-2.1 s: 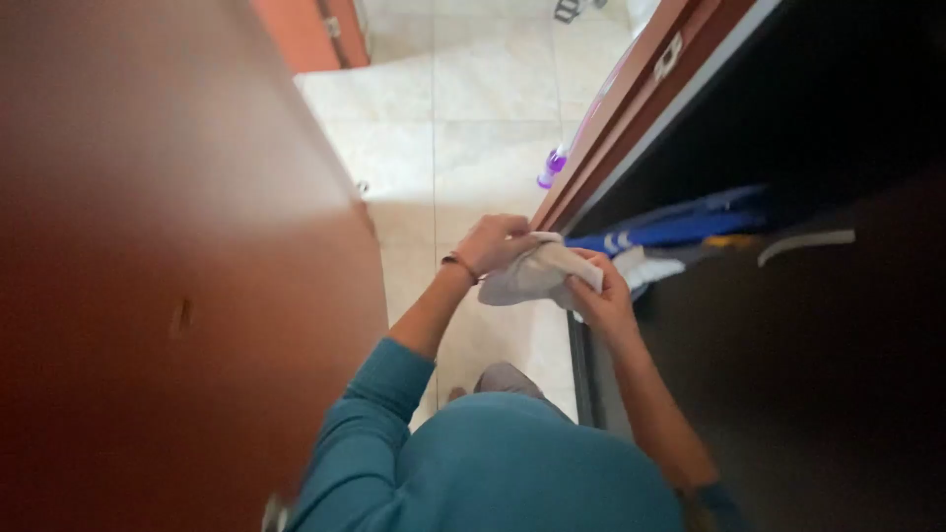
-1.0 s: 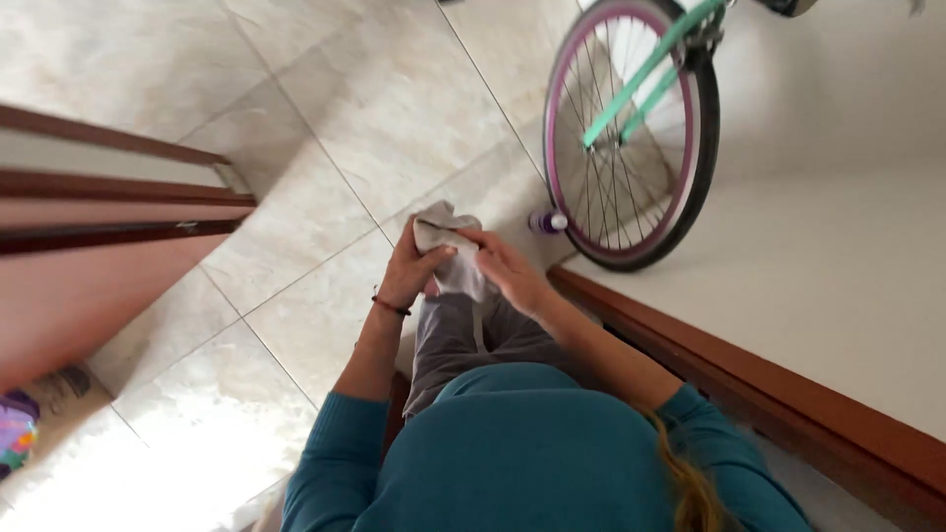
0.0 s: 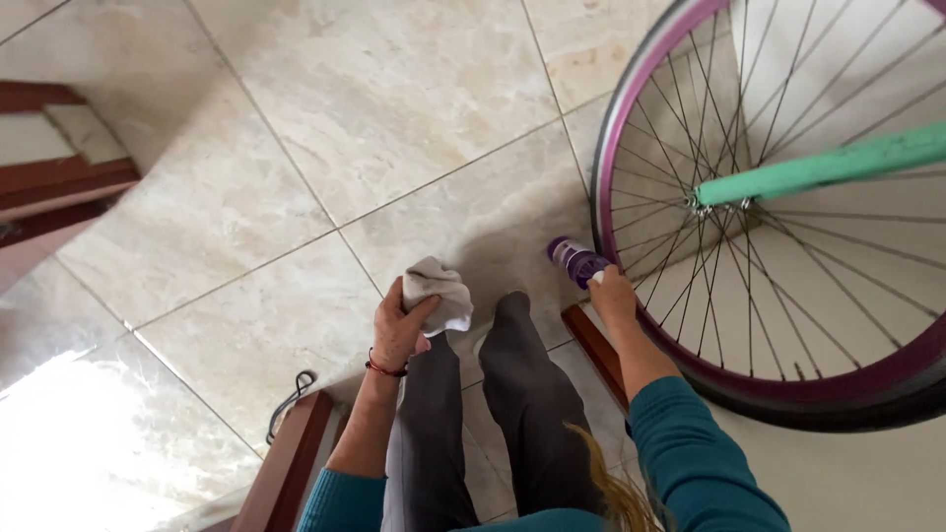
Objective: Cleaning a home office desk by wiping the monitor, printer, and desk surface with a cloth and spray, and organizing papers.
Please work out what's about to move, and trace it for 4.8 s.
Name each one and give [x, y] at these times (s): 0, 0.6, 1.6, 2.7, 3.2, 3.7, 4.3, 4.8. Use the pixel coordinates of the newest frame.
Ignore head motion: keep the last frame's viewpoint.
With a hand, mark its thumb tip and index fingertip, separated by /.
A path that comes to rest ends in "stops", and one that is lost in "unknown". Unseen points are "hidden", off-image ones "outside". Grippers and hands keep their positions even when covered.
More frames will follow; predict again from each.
light grey cloth: [438, 294] [321, 404] hidden hidden hidden hidden hidden hidden
purple cleaner bottle: [576, 262] [463, 440] hidden hidden hidden hidden hidden hidden
white bottle cap: [599, 276] outside hidden hidden hidden hidden hidden hidden
left hand: [441, 301]/[424, 290] [318, 421]/[284, 387] unknown
right hand: [590, 279]/[603, 275] outside/[517, 516] unknown

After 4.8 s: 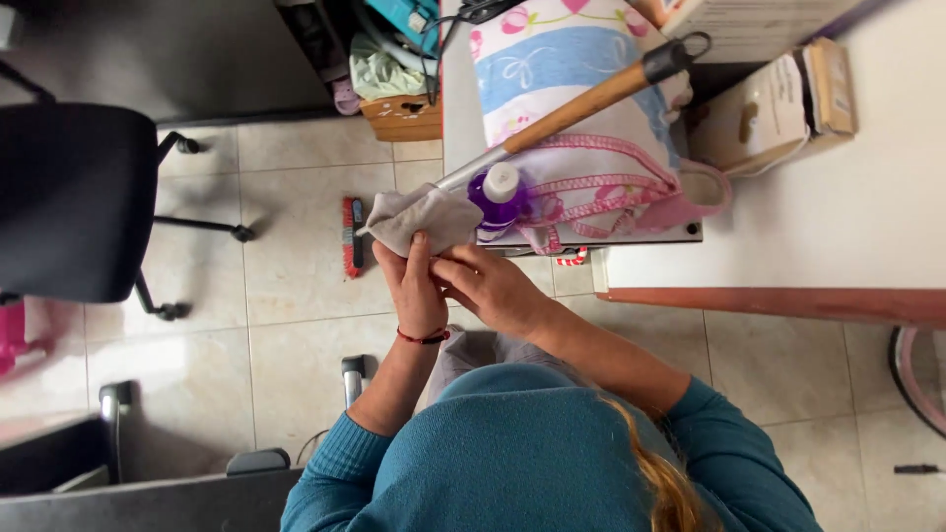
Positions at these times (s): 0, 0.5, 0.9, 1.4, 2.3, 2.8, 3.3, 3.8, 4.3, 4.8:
light grey cloth: [423, 220] [421, 219] [466, 252] [489, 263] [473, 251] [515, 247] [532, 262] [554, 244] [547, 261] [550, 244]
purple cleaner bottle: [498, 202] [498, 202] [498, 202] [497, 209] [497, 205] [477, 209] [479, 214] [486, 215] [489, 218] [495, 214]
white bottle cap: [501, 182] [501, 182] [501, 182] [488, 185] [490, 183] [485, 180] [484, 193] [484, 205] [485, 198] [486, 190]
left hand: [416, 240]/[404, 240] [419, 232]/[390, 210] [459, 256]/[448, 226] [490, 201]/[505, 153] [497, 196]/[500, 163] [478, 217]/[476, 160] [511, 213]/[482, 176] [510, 238]/[490, 177] [510, 226]/[483, 178] [517, 231]/[491, 175]
right hand: [438, 286]/[423, 261] [616, 115]/[644, 91] [605, 155]/[625, 127] [502, 264]/[475, 240] [471, 236]/[462, 231] [524, 240]/[494, 201] [467, 199]/[480, 186] [486, 212]/[478, 195] [470, 213]/[489, 187] [470, 227]/[495, 172]

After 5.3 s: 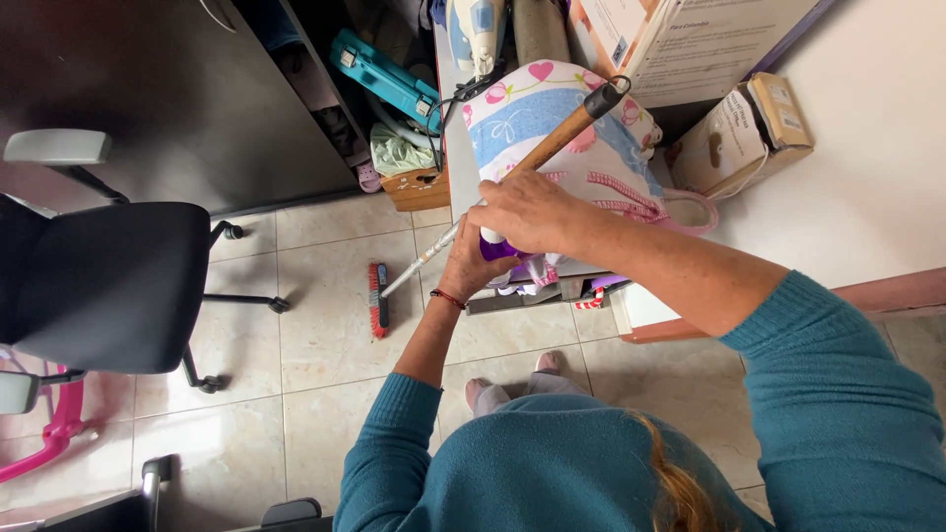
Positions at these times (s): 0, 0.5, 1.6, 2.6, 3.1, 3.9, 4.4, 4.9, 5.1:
light grey cloth: [541, 266] [561, 256] [472, 213] [585, 319] [563, 272] [577, 275] [478, 225] [505, 231] [544, 244]
purple cleaner bottle: [498, 247] [503, 251] [487, 257] [526, 295] [530, 285] [534, 277] [479, 262] [481, 246] [503, 243]
white bottle cap: [491, 232] [498, 224] hidden hidden hidden hidden hidden [459, 256] [424, 237]
left hand: [521, 265]/[490, 213] [501, 242]/[510, 194] [514, 280]/[477, 238] [504, 304]/[507, 276] [512, 316]/[504, 271] [525, 316]/[514, 254] [501, 281]/[472, 245] [484, 279]/[476, 225] [420, 201]/[416, 198]
right hand: [500, 231]/[485, 220] [545, 261]/[538, 204] [457, 236]/[457, 198] [587, 294]/[603, 280] [552, 282]/[563, 262] [552, 259]/[564, 237] [467, 244]/[465, 218] [490, 234]/[498, 197] [547, 217]/[555, 192]

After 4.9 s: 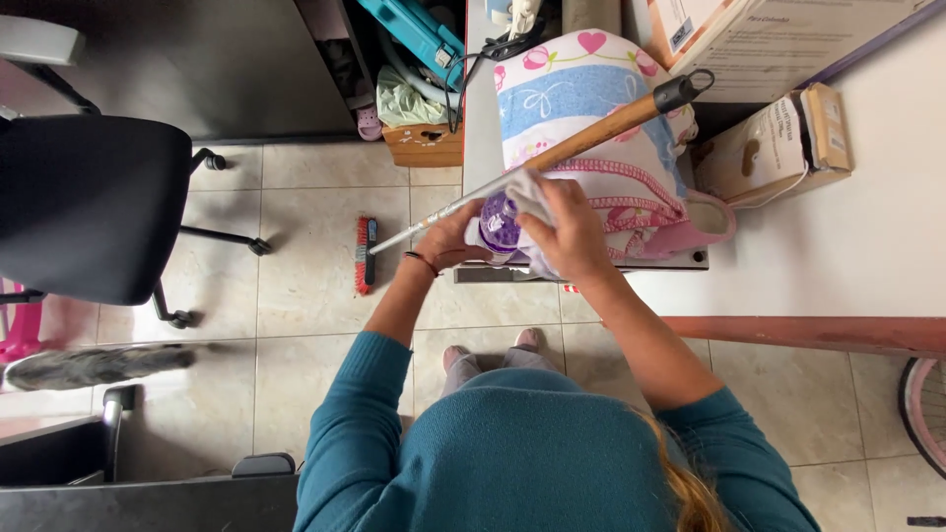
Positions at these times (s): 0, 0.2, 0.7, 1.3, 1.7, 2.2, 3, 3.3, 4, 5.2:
light grey cloth: [532, 214] [571, 234] [604, 247] [596, 247] [598, 236] [568, 246] [255, 382] [105, 461] outside outside
purple cleaner bottle: [500, 225] [525, 225] [525, 225] [525, 225] [525, 225] [525, 225] [525, 225] hidden hidden hidden
white bottle cap: [475, 232] [448, 211] [485, 206] [531, 200] hidden hidden [472, 258] hidden hidden hidden
left hand: [494, 257]/[493, 199] [442, 167]/[439, 163] [559, 199]/[550, 177] [538, 215]/[519, 178] [534, 213]/[516, 188] [546, 198]/[538, 165] [174, 389]/[177, 386] [28, 503]/[39, 502] outside outside
right hand: [516, 216]/[530, 177] [580, 207]/[592, 180] [619, 230]/[626, 206] [610, 226]/[600, 194] [621, 210]/[597, 183] [586, 211]/[571, 167] [250, 358]/[217, 344] [68, 427]/[66, 454] outside outside

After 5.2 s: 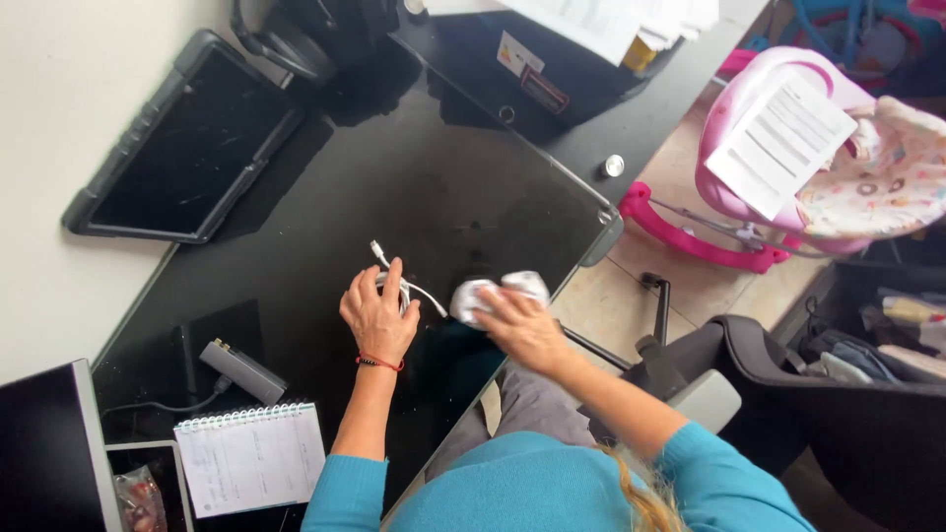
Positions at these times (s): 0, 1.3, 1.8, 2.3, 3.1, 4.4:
light grey cloth: [497, 297] [370, 207] [330, 204] [281, 249] [349, 300] [485, 323]
coiled white cable: [393, 291] [383, 345] [393, 371] [376, 395] [395, 382] [375, 399]
left hand: [415, 303]/[399, 261] [402, 342]/[359, 322] [411, 370]/[371, 348] [389, 395]/[352, 377] [414, 385]/[384, 354] [390, 390]/[353, 374]
right hand: [485, 332]/[474, 315] [372, 244]/[346, 223] [327, 243]/[305, 215] [290, 283]/[249, 254] [354, 336]/[332, 326] [489, 349]/[460, 346]

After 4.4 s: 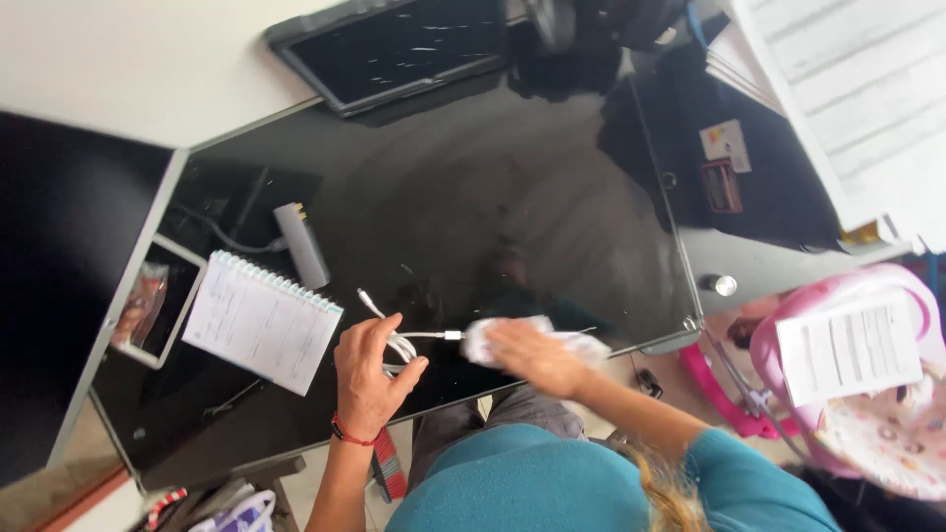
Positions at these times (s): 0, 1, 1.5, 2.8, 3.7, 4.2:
light grey cloth: [520, 341] [418, 171] [456, 201] [243, 171] [255, 232] [367, 160]
coiled white cable: [399, 350] [384, 366] [376, 379] stops
grey USB hub: [301, 245] [301, 245] [301, 245] [186, 301] [183, 317] [176, 316]
left hand: [422, 354]/[399, 320] [384, 393]/[370, 363] [329, 285]/[280, 259] [184, 339]/[140, 311] [183, 355]/[140, 328] [174, 354]/[128, 328]
right hand: [510, 365]/[486, 345] [401, 191]/[381, 160] [437, 212]/[436, 178] [192, 206]/[182, 197] [255, 252]/[218, 250] [363, 171]/[343, 154]

